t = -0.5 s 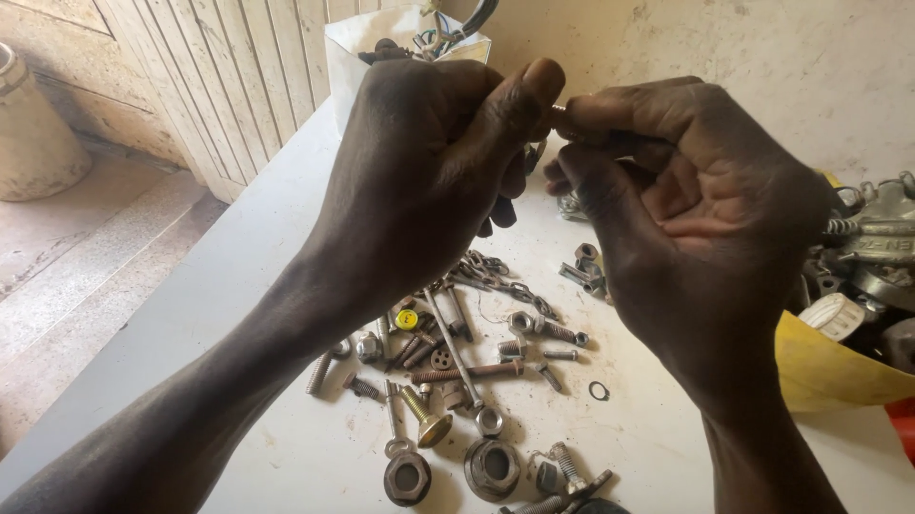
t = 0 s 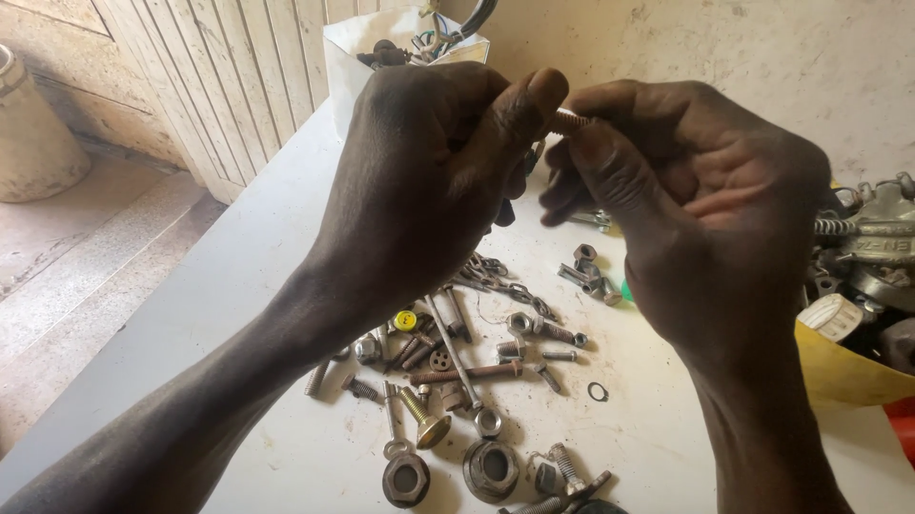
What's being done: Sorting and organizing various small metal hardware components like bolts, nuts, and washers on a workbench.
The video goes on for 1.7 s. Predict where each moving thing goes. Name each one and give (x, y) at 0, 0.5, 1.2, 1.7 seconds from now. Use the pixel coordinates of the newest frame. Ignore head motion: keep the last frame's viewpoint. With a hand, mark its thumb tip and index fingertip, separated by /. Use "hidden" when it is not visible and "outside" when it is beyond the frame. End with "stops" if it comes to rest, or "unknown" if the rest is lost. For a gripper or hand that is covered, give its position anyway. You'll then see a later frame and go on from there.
small metal nut: hidden hidden (643, 86) (620, 117)
left hand: (559, 81)/(526, 173) (555, 77)/(523, 172) (539, 70)/(547, 150) (534, 135)/(581, 100)
right hand: (564, 128)/(573, 110) (577, 127)/(553, 107) (617, 91)/(631, 87) (642, 124)/(596, 98)

